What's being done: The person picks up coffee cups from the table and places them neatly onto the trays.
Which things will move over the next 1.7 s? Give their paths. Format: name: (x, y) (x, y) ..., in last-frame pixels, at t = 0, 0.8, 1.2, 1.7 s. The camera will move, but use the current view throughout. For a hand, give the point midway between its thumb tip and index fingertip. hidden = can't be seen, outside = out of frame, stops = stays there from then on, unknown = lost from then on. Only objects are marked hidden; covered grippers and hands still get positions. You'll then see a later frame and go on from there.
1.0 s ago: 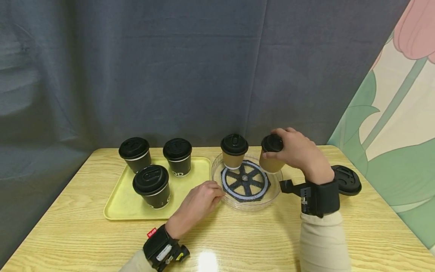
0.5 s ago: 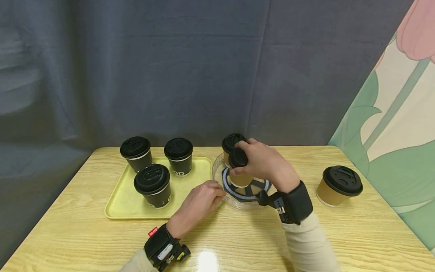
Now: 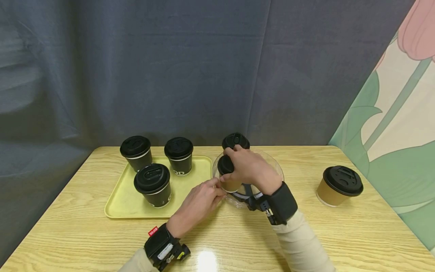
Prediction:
left hand: (230, 197) (229, 197) (226, 193) (221, 189)
right hand: (227, 166) (225, 168) (235, 159) (257, 149)

